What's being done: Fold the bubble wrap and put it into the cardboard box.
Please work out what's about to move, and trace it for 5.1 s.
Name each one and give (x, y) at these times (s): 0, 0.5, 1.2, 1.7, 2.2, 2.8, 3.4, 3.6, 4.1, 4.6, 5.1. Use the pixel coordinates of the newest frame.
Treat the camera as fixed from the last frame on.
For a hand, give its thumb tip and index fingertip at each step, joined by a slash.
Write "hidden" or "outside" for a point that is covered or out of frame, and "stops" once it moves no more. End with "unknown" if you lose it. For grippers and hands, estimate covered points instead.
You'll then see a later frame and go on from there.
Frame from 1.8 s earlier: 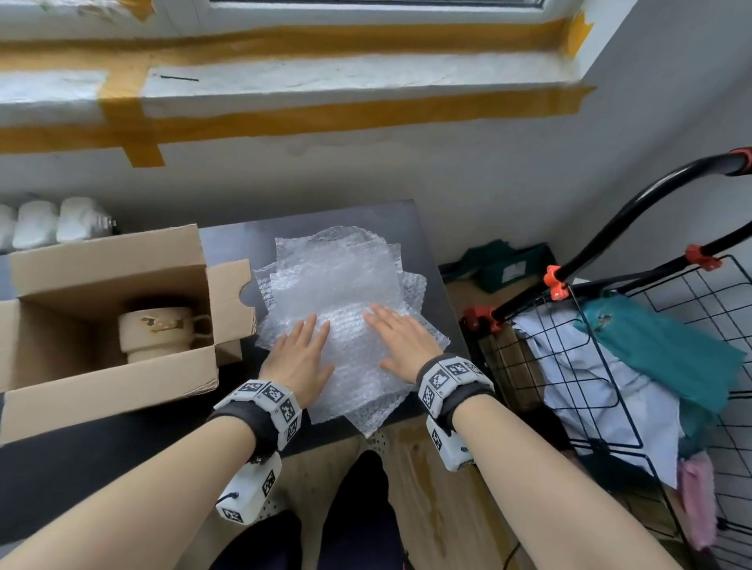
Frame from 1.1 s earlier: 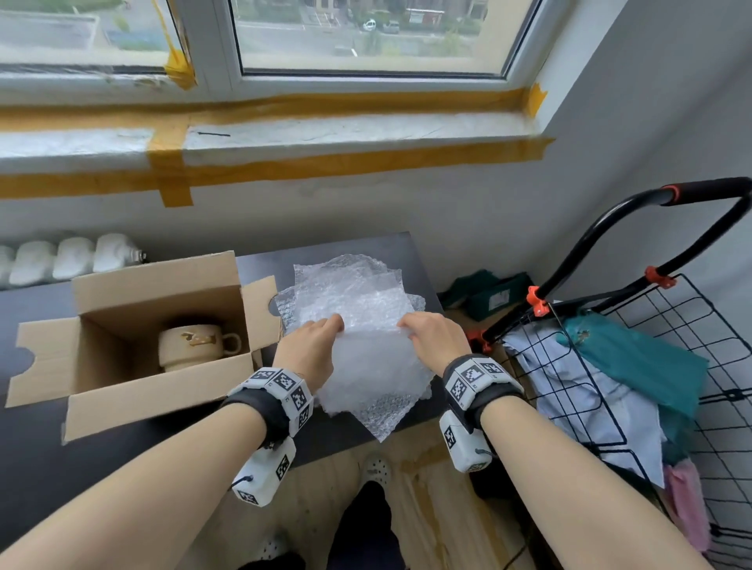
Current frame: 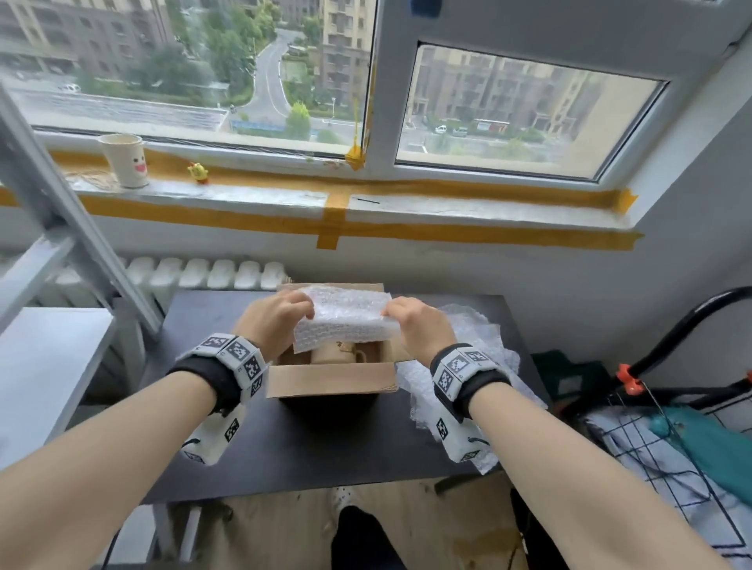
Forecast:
clear bubble wrap sheet: (344, 315) (336, 329) (339, 327) (335, 334) (337, 331) (332, 332) (341, 336) stops
clear bubble wrap sheet: (476, 347) (476, 347) (476, 347) (476, 347) (476, 347) (476, 347) (476, 347) (476, 347) (476, 347) (472, 378) (471, 395)
left hand: (280, 325)/(304, 325) (290, 333)/(316, 313) (310, 326)/(319, 318) (314, 345)/(323, 335) (317, 330)/(324, 319) (306, 353)/(314, 341) (317, 327)/(329, 311) (340, 330)/(348, 312) (450, 379)/(451, 362) (464, 407)/(464, 371) (445, 407)/(461, 391)
right hand: (411, 323)/(385, 316) (386, 326)/(362, 319) (373, 319)/(356, 315) (359, 343)/(359, 345) (369, 333)/(351, 319) (358, 352)/(343, 329) (365, 336)/(359, 316) (378, 341)/(373, 320) (473, 377)/(471, 358) (487, 421)/(493, 376) (496, 405)/(494, 397)

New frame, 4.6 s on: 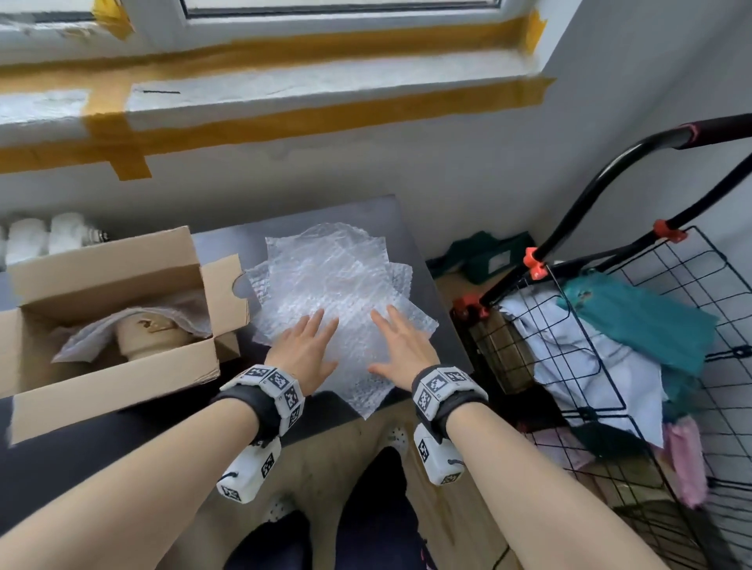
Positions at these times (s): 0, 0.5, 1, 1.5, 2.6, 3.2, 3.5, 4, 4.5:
clear bubble wrap sheet: (347, 317) (349, 337) (362, 336) (331, 298) (76, 330) (59, 349) (54, 358) (87, 348) (115, 335)
left hand: (338, 357)/(336, 312) (320, 358)/(339, 334) (333, 307)/(351, 293) (260, 270)/(293, 249) outside outside outside (46, 382)/(42, 383) (22, 383)/(70, 371)
right hand: (368, 364)/(373, 309) (376, 344)/(376, 332) (389, 324)/(394, 301) (374, 271)/(372, 265) (85, 281)/(83, 274) (83, 334)/(70, 330) (98, 349)/(75, 353) (99, 339)/(93, 345) (144, 312)/(139, 303)

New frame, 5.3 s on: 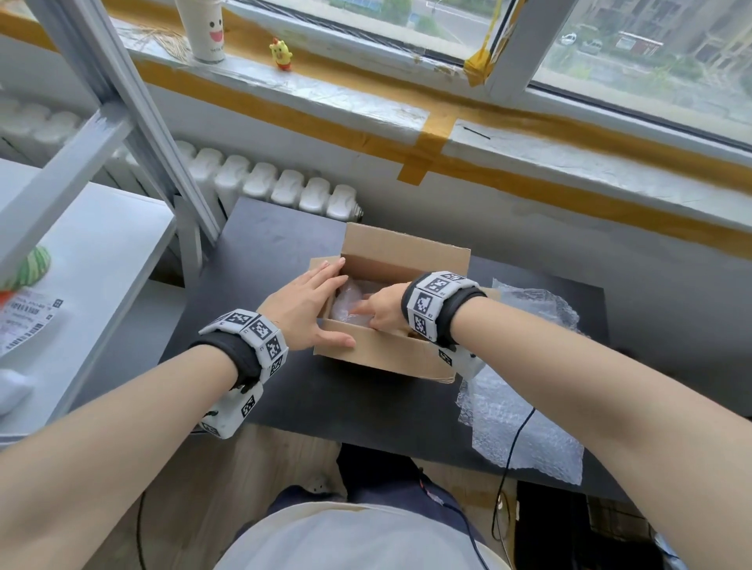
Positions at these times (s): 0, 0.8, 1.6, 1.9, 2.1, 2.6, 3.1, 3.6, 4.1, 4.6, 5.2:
clear bubble wrap sheet: (348, 303) (354, 302) (352, 302) (363, 308) stops
clear bubble wrap sheet: (517, 405) (517, 405) (517, 405) (517, 405) (517, 405) (517, 405) (517, 405) (527, 396) (551, 402) (549, 401) (592, 396)
left hand: (356, 339)/(348, 271) (360, 341)/(340, 259) (358, 334)/(343, 264) (342, 310)/(343, 284) (357, 297)/(364, 278) (514, 365)/(527, 354) (534, 408)/(533, 373) (499, 393)/(499, 379) (536, 385)/(537, 372) (523, 395)/(522, 375) (555, 348)/(563, 343)
right hand: (372, 321)/(356, 307) (392, 312)/(357, 319) (376, 314)/(355, 308) (379, 293)/(372, 285) (398, 299)/(395, 287) (553, 374)/(549, 359) (558, 425)/(563, 387) (550, 425)/(546, 384) (560, 421)/(581, 383) (573, 418)/(591, 388) (650, 396)/(646, 392)

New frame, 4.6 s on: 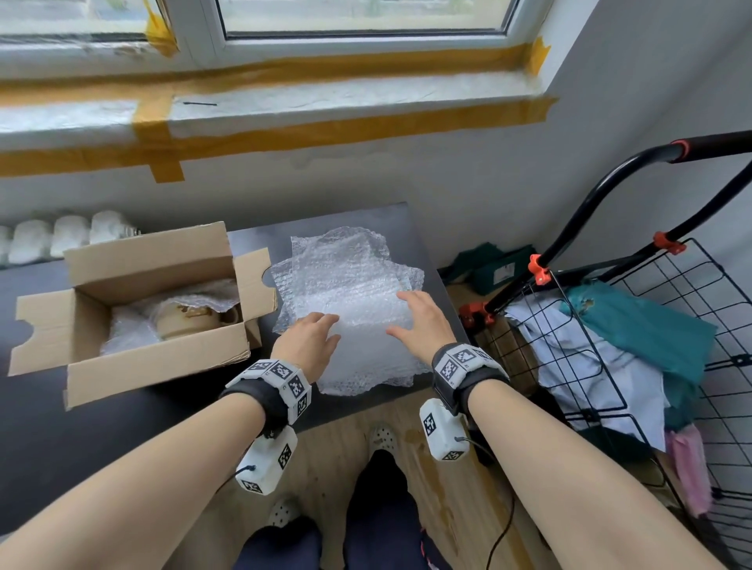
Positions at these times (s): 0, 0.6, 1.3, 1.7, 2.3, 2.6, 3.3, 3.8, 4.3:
clear bubble wrap sheet: (362, 323) (372, 301) (200, 246) (117, 297) (162, 299) (157, 282) (214, 294) (222, 295) (199, 303)
left hand: (337, 331)/(336, 313) (323, 275)/(333, 268) (119, 222)/(110, 213) (22, 263)/(21, 252) (144, 295)/(140, 270) (189, 317)/(153, 261) (204, 311)/(213, 302) (217, 317)/(230, 310) (144, 303)/(159, 303)
right hand: (389, 326)/(398, 293) (420, 276)/(420, 275) (273, 233)/(281, 232) (194, 281)/(201, 275) (192, 275)/(200, 275) (177, 273)/(183, 268) (230, 342)/(240, 298) (230, 333)/(239, 280) (230, 339)/(235, 290)

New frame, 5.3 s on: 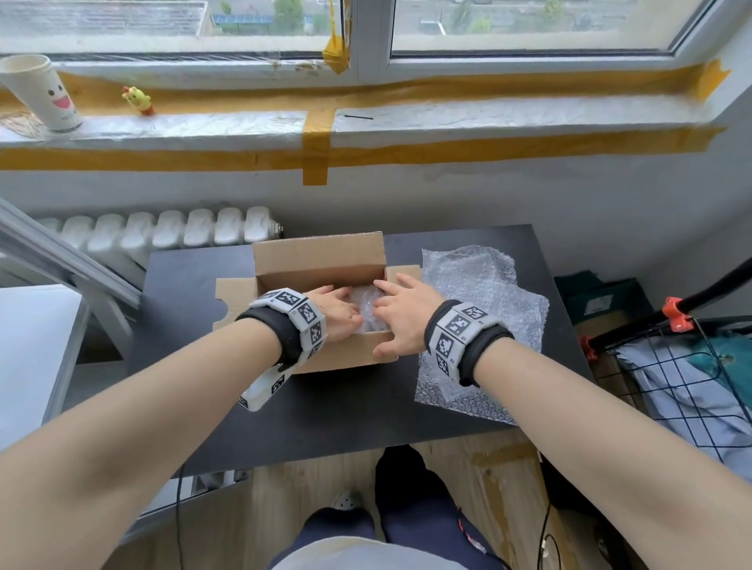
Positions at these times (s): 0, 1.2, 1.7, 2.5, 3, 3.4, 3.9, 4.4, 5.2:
clear bubble wrap sheet: (493, 315) (493, 315) (493, 315) (494, 344) (524, 328) (433, 268) (320, 325) (320, 311) (326, 311)
left hand: (356, 318)/(354, 323) (353, 288)/(367, 269) (482, 337)/(493, 325) (442, 348)/(454, 342) (465, 298)/(487, 292) (354, 249)/(381, 253) (263, 341)/(290, 336) (320, 338)/(305, 351) (268, 290)/(288, 289)
right hand: (369, 351)/(385, 317) (406, 314)/(412, 292) (519, 348)/(519, 328) (511, 358)/(503, 342) (561, 304)/(550, 302) (492, 260)/(481, 258) (378, 321)/(363, 326) (354, 329)/(364, 344) (378, 280)/(360, 276)

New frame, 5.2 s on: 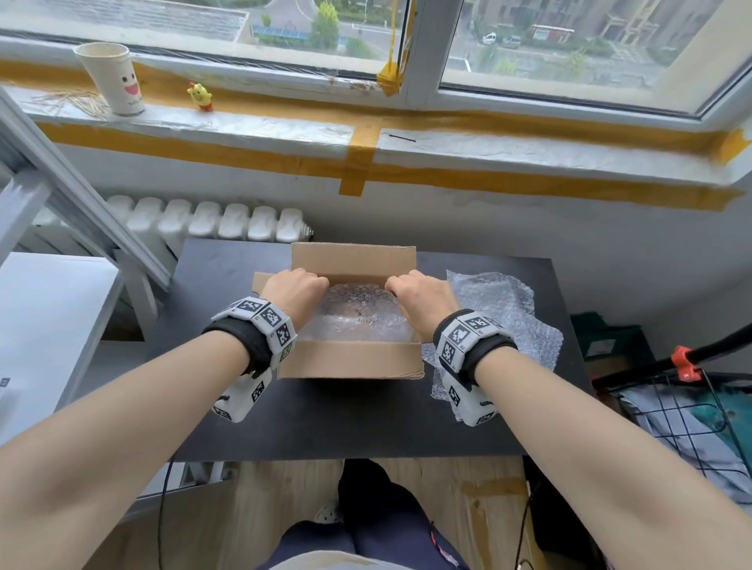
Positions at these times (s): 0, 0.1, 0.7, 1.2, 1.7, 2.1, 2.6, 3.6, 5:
clear bubble wrap sheet: (356, 315) (355, 320) (359, 333) stops
clear bubble wrap sheet: (503, 320) (503, 320) (503, 320) (503, 320) (503, 320) (503, 320) (503, 320) (486, 349) (429, 284)
left hand: (303, 288)/(320, 289) (300, 293)/(321, 301) (331, 333)/(340, 338) (329, 365)/(323, 344) (327, 358)/(327, 342) (324, 347)/(328, 325) (404, 322)/(399, 319) (478, 370)/(467, 336) (365, 267)/(384, 270)
right hand: (408, 292)/(391, 286) (410, 297)/(388, 299) (382, 338)/(381, 347) (380, 365)/(383, 345) (383, 361)/(377, 345) (382, 367)/(379, 329) (447, 343)/(442, 309) (518, 378)/(509, 337) (498, 282)/(487, 276)

